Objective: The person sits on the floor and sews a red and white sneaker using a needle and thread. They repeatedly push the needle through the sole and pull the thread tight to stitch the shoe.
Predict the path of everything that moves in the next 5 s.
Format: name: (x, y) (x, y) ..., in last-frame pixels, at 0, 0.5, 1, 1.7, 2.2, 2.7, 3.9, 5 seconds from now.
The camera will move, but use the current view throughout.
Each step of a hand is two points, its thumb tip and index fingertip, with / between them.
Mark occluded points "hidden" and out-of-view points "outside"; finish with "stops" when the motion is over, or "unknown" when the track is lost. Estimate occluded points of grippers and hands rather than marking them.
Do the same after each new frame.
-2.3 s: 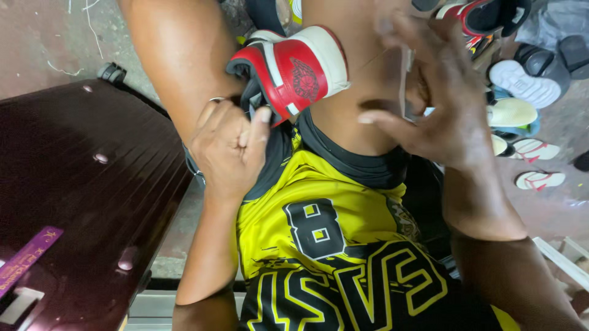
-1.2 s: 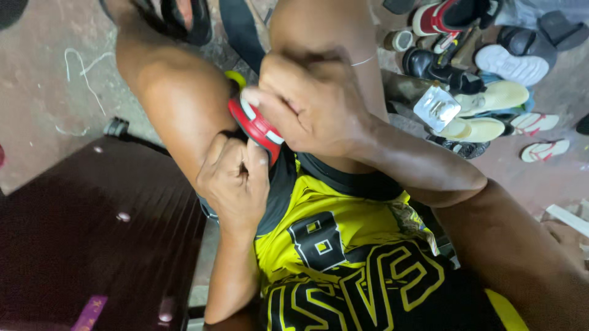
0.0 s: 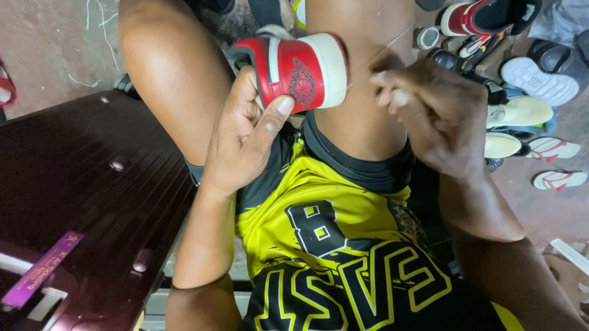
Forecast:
red, white and black sneaker: (293, 69) (288, 65) (284, 62) (278, 67) (325, 65) (357, 75) (324, 67) (309, 78)
stitching awl needle with yellowish handle: (387, 78) (347, 95) (341, 87) (404, 88) (447, 88) hidden (450, 96) (384, 92)
white sewing thread: (382, 51) (369, 47) (369, 47) (369, 47) (283, 144) (267, 151) (360, 107) hidden
left hand: (287, 100)/(288, 87) (291, 103)/(284, 88) (306, 108)/(285, 88) (302, 107)/(283, 90) (227, 180)/(224, 181) (229, 200)/(231, 204) (331, 134)/(337, 121) (308, 91)/(305, 100)
right hand: (402, 89)/(385, 82) (363, 98)/(346, 80) (365, 104)/(344, 85) (340, 104)/(337, 92) (420, 79)/(421, 84) (462, 88)/(479, 88) (424, 91)/(427, 88) (392, 94)/(388, 86)

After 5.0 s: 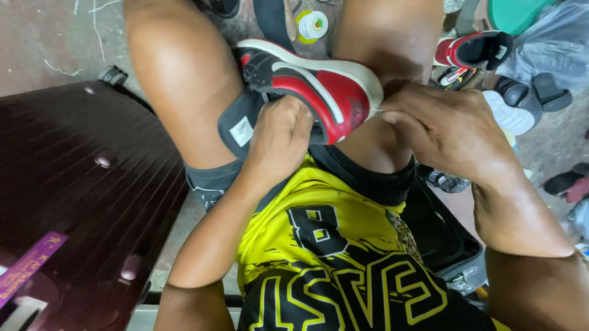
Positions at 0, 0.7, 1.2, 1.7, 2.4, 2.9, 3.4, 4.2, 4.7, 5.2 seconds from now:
red, white and black sneaker: (308, 92) (313, 87) (317, 85) (327, 80) (316, 65) (304, 82) stops
stitching awl needle with yellowish handle: (385, 112) hidden hidden (408, 98) (417, 98) (411, 114) (457, 123) (433, 120) (421, 126) (409, 133)
white sewing thread: hidden hidden (420, 75) (388, 97) (420, 82) (406, 108) (443, 115) (437, 103) (391, 89) (445, 95)
left hand: (310, 105)/(306, 113) (340, 112)/(349, 101) (329, 122)/(344, 115) (331, 112)/(346, 93) (417, 106)/(418, 96) (381, 106)/(388, 93) (374, 133)/(389, 103) (397, 147)/(398, 65) (404, 144)/(416, 49) (341, 118)/(349, 92)
right hand: (392, 115)/(389, 107) (405, 118)/(386, 101) (395, 130)/(395, 116) (392, 113)/(444, 107) (424, 109)/(434, 101) (403, 131)/(405, 107) (465, 146)/(457, 140) (444, 98)/(439, 85) (525, 70)/(533, 52) (424, 122)/(413, 91)

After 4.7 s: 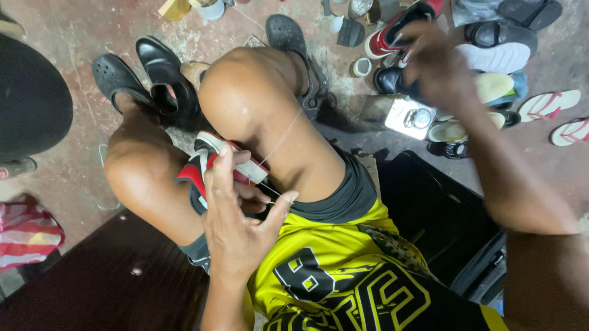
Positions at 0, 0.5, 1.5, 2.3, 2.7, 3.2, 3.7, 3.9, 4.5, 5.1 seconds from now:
red, white and black sneaker: (219, 167) (219, 167) (234, 171) (235, 151) (242, 148) (234, 155) (232, 155) (233, 156) stops
stitching awl needle with yellowish handle: (289, 179) (280, 190) (300, 194) (286, 167) (293, 162) (291, 159) (282, 167) (283, 165) (298, 169) hidden
white sewing thread: (276, 147) (282, 152) hidden (191, 221) (154, 237) (157, 237) (158, 236) (157, 238) (170, 229) (265, 187)
left hand: (292, 194)/(222, 144) (216, 207)/(199, 192) (238, 218)/(227, 209) (159, 238)/(152, 279) (136, 269)/(125, 257) (223, 196)/(220, 188) (224, 186)/(222, 184) (229, 190)/(227, 187) (238, 185)/(232, 181) (234, 190)/(236, 176)
right hand: (404, 58)/(401, 41) (290, 174)/(263, 158) (264, 222)/(251, 170) (261, 176)/(253, 139) (265, 176)/(260, 136) (269, 178)/(261, 135) (258, 185)/(245, 149) (258, 186)/(245, 147) (285, 201)/(267, 141) (270, 193)/(289, 184)

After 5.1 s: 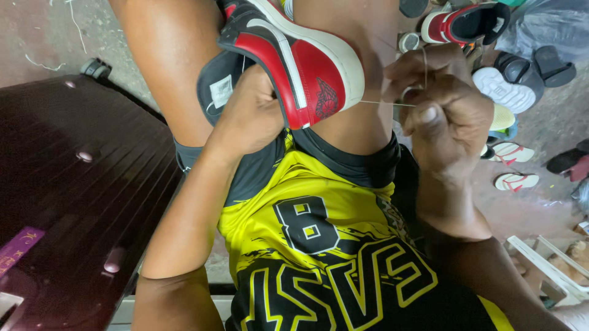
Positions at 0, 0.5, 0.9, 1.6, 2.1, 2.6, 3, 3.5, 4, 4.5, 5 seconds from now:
red, white and black sneaker: (293, 66) (270, 34) (256, 28) (341, 59) (291, 12) outside outside outside outside outside outside
stitching awl needle with yellowish handle: hidden hidden hidden hidden (474, 93) (554, 59) hidden hidden hidden hidden hidden
white sewing thread: (391, 104) hidden hidden (435, 43) (375, 71) (458, 55) hidden hidden hidden hidden hidden
left hand: (308, 98)/(316, 83) (312, 82)/(319, 52) (299, 63)/(306, 51) (302, 138)/(300, 90) (266, 50)/(242, 3) outside (488, 108)/(466, 79) (452, 146)/(459, 82) outside outside outside/(179, 1)
right hand: (422, 111)/(407, 115) (318, 27)/(338, 48) (298, 15)/(324, 40) (437, 71)/(413, 102) (460, 92)/(468, 47) (547, 45)/(536, 32) (582, 10)/outside (573, 4)/outside outside outside outside

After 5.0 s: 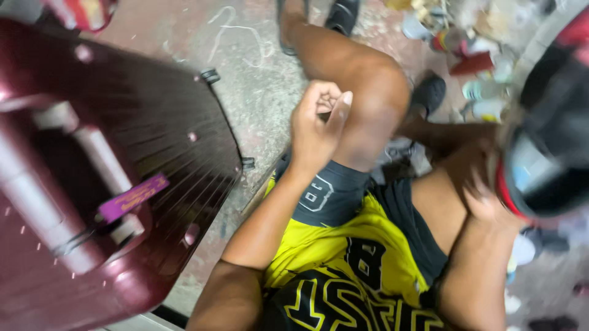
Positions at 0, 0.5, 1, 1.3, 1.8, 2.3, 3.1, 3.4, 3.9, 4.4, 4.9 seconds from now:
red, white and black sneaker: (548, 129) (448, 97) (424, 124) (440, 152) (445, 160) (444, 165) (447, 168) (435, 161) (422, 148) (420, 150) (446, 158)
stitching awl needle with yellowish handle: hidden hidden (481, 196) (555, 244) (484, 237) (469, 222) (465, 214) (461, 204) (474, 209) (487, 214) (500, 219)
white sewing thread: hidden hidden (427, 193) (429, 209) hidden hidden (461, 211) (461, 211) hidden hidden hidden
left hand: (355, 95)/(345, 96) (470, 201)/(448, 159) (438, 148)/(426, 143) (455, 153)/(441, 154) (461, 148)/(438, 156) (460, 153)/(439, 154) (465, 164)/(448, 159) (454, 164)/(441, 157) (441, 151)/(429, 143) (444, 151)/(427, 146) (433, 180)/(447, 158)
right hand: (555, 165)/(503, 137) (490, 150)/(451, 128) (464, 210)/(452, 173) (579, 233)/(544, 226) (470, 222)/(477, 209) (469, 220)/(470, 203) (473, 228)/(473, 210) (464, 225)/(466, 203) (452, 206)/(455, 188) (439, 194)/(446, 195) (485, 203)/(489, 210)

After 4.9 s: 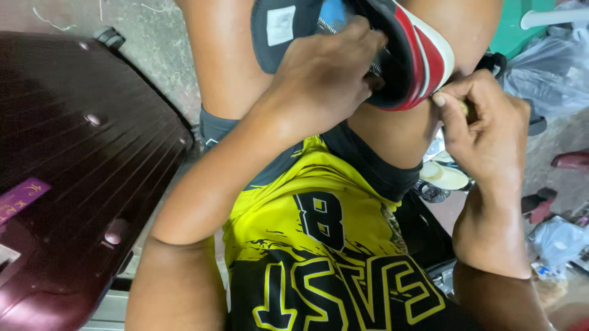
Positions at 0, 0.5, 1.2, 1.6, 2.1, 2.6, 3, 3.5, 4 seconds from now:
red, white and black sneaker: (387, 46) (403, 53) (392, 57) (361, 58) (340, 50) (349, 55) (353, 58) (364, 52) (397, 41)
stitching awl needle with yellowish handle: (462, 107) (484, 107) (474, 105) hidden hidden hidden (410, 94) (474, 97) (464, 118)
white sewing thread: hidden (406, 68) (388, 98) hidden hidden hidden hidden (412, 95) (420, 103)
left hand: (372, 77)/(383, 42) (377, 58)/(383, 48) (373, 104)/(360, 97) (353, 63)/(348, 71) (345, 91)/(345, 98) (337, 91)/(336, 90) (342, 88)/(332, 91) (338, 79)/(356, 59) (441, 99)/(460, 86)
right hand: (444, 92)/(449, 100) (458, 93)/(466, 98) (450, 92)/(456, 96) (430, 100)/(430, 98) (420, 109)/(411, 90) (424, 109)/(427, 95) (413, 111)/(431, 102) (463, 99)/(501, 114) (442, 116)/(479, 126)

